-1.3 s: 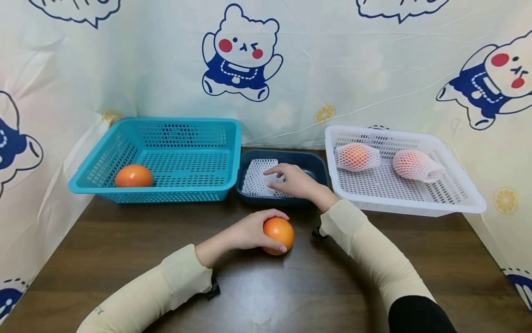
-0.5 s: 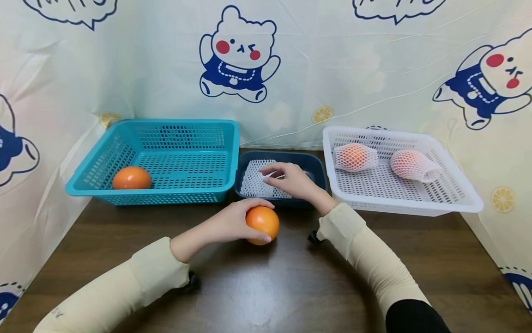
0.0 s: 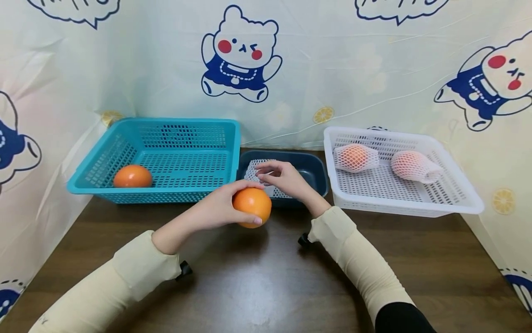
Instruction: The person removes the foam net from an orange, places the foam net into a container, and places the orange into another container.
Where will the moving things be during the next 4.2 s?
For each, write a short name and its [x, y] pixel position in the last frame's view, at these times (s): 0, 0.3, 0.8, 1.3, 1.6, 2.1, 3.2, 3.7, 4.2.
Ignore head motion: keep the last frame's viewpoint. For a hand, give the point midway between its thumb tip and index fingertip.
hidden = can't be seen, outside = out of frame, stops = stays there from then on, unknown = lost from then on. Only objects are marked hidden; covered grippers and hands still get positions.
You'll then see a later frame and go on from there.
bare orange: [251, 207] [247, 198] [229, 182] [214, 174] [212, 174] [206, 170] [190, 165] [185, 168] [181, 168]
left hand: [255, 203] [249, 193] [230, 176] [215, 165] [213, 165] [205, 160] [188, 154] [186, 157] [181, 159]
right hand: [250, 172] [245, 172] [237, 170] [231, 169] stops

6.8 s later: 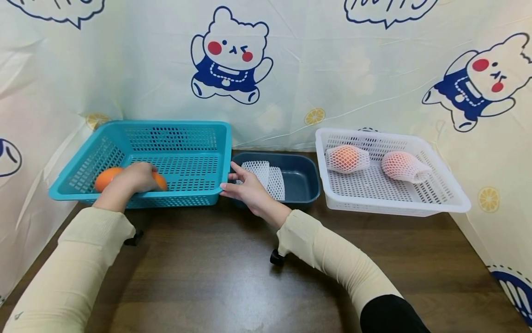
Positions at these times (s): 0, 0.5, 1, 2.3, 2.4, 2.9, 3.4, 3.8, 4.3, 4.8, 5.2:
right hand: [218, 173] [218, 173] [219, 172] [238, 188] [243, 188] [265, 189] [287, 189] [309, 183] [331, 178] [350, 170] [364, 169]

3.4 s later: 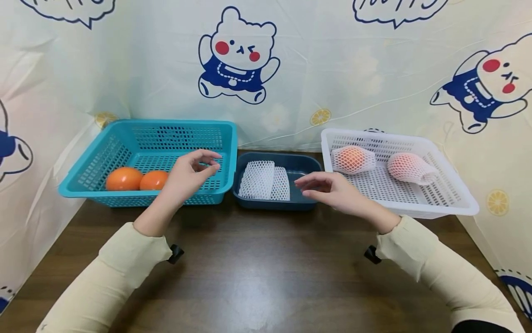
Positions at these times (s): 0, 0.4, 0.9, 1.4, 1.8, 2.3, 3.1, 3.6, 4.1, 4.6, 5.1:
white foam net: [411, 169] [411, 169] [411, 169] [411, 169] [411, 169] [411, 169] [411, 169] [411, 169] [406, 170] [402, 171] [399, 171]
left hand: [212, 161] [223, 168] [244, 169] [272, 174] [285, 178] [301, 182] [318, 180] [323, 178] stops
right hand: [293, 189] [315, 184] [337, 179] [356, 171] [370, 170] [388, 164] [398, 155] [404, 158] [400, 162] [403, 163] [398, 165]

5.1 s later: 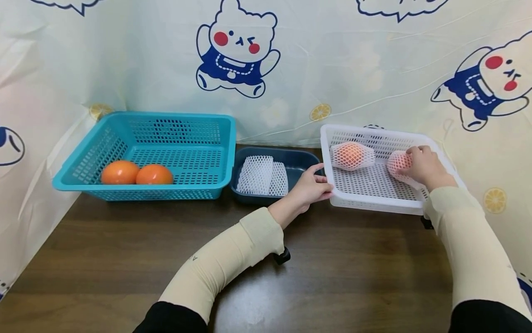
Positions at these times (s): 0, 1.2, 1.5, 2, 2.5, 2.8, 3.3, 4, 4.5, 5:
orange in foam net: [402, 165] [399, 170] [400, 170] [403, 169] [407, 166] [407, 166] [403, 165] [395, 168] [387, 170] [378, 170]
white foam net: [402, 167] [400, 173] [401, 173] [406, 172] [411, 169] [412, 169] [410, 169] [405, 172] [396, 175] [388, 178]
right hand: [398, 162] [393, 168] [394, 168] [395, 167] [397, 165] [396, 165] [389, 165] [378, 168] [371, 170] [361, 170]

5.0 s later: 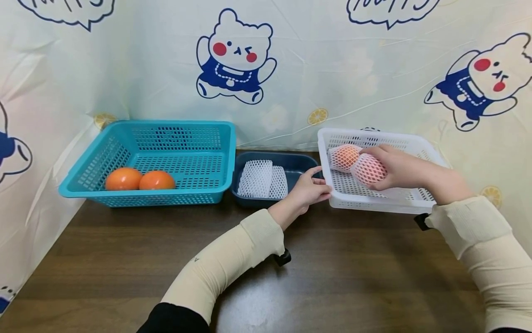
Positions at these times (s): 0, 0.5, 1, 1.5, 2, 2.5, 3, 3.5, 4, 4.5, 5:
orange in foam net: [371, 169] [363, 171] [354, 176] [343, 181] [333, 187] [321, 196] [311, 206] [301, 218] [295, 224] [287, 228] [284, 228]
white foam net: [370, 171] [362, 173] [354, 177] [343, 183] [334, 190] [322, 199] [312, 209] [301, 221] [296, 227] [288, 231] [284, 231]
left hand: [321, 177] [321, 178] [317, 179] [311, 178] [299, 180] [285, 183] [275, 192] [266, 204] [262, 216] [260, 219] [260, 223]
right hand: [357, 171] [348, 173] [338, 177] [328, 181] [318, 189] [305, 195] [296, 206] [286, 219] [280, 225] [273, 229] [270, 229]

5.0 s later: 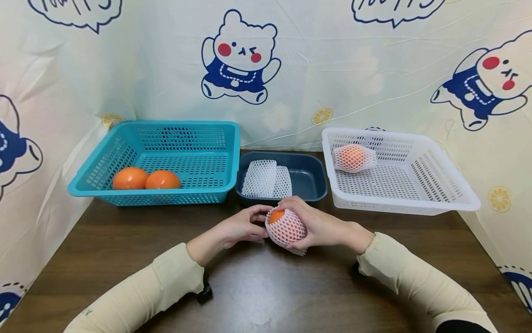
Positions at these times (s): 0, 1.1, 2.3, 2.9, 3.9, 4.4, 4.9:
orange in foam net: [288, 228] [293, 228] [297, 230] [299, 232] [302, 240] [302, 239] [300, 234]
white foam net: [288, 230] [294, 230] [296, 229] [298, 230] [301, 235] [300, 234] [299, 228]
left hand: [264, 222] [273, 220] [281, 214] [281, 218] [285, 224] [285, 225] [285, 218]
right hand: [274, 228] [281, 215] [288, 210] [289, 222] [290, 225] [288, 221] [292, 227]

